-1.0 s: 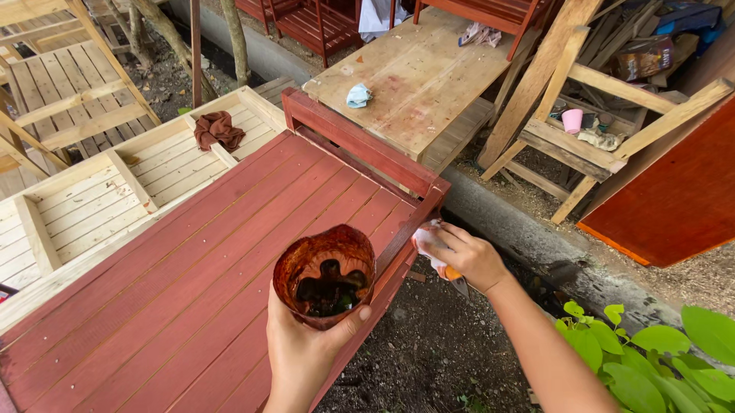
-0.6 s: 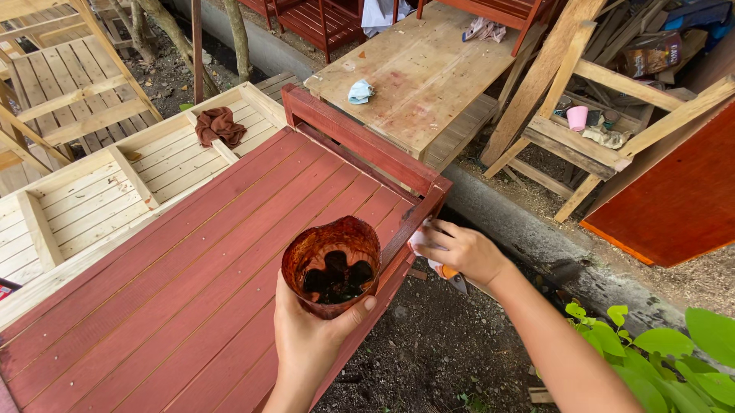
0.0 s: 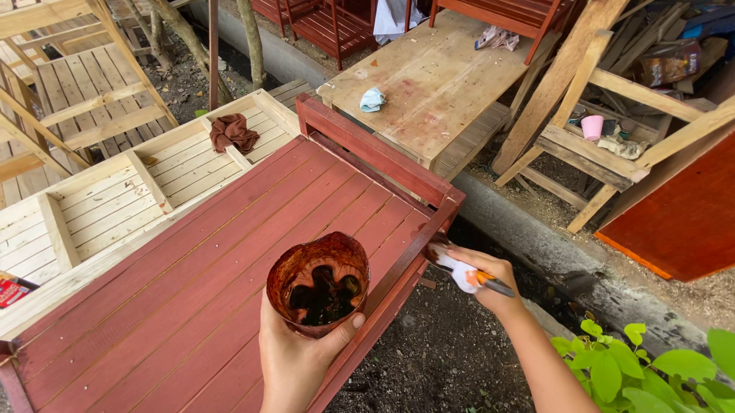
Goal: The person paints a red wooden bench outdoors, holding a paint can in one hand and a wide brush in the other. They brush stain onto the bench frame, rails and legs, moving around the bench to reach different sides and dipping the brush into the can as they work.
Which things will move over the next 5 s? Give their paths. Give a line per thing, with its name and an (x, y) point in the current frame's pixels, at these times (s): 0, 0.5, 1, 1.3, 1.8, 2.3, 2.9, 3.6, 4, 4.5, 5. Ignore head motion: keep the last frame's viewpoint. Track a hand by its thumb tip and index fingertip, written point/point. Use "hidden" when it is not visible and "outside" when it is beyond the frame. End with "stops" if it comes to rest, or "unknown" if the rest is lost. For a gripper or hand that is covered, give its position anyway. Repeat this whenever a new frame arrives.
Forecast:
cut plastic bottle cup of stain: (318, 283) (338, 283) (338, 294) (348, 298) (341, 311) (318, 360) outside (351, 297) (361, 273) (366, 265) (359, 268)
wide paintbrush with cloth-wrapped orange handle: (462, 272) (473, 256) (502, 296) (488, 260) (512, 268) (441, 343) (408, 405) (494, 256) (470, 283) (465, 290) (461, 294)
left hand: (361, 311)/(301, 269) (377, 312)/(317, 268) (382, 329)/(321, 279) (390, 333)/(330, 280) (387, 342)/(324, 287) (365, 406)/(305, 338) outside (393, 331)/(332, 279) (402, 303)/(344, 257) (406, 295)/(351, 251) (399, 298)/(346, 253)
right hand: (455, 271)/(449, 251) (463, 256)/(459, 238) (494, 283)/(509, 275) (474, 248)/(495, 235) (501, 253)/(520, 242) (429, 331)/(431, 327) (386, 396)/(400, 370) (481, 237)/(486, 233) (457, 271)/(465, 260) (451, 277)/(460, 267) (447, 281)/(455, 273)

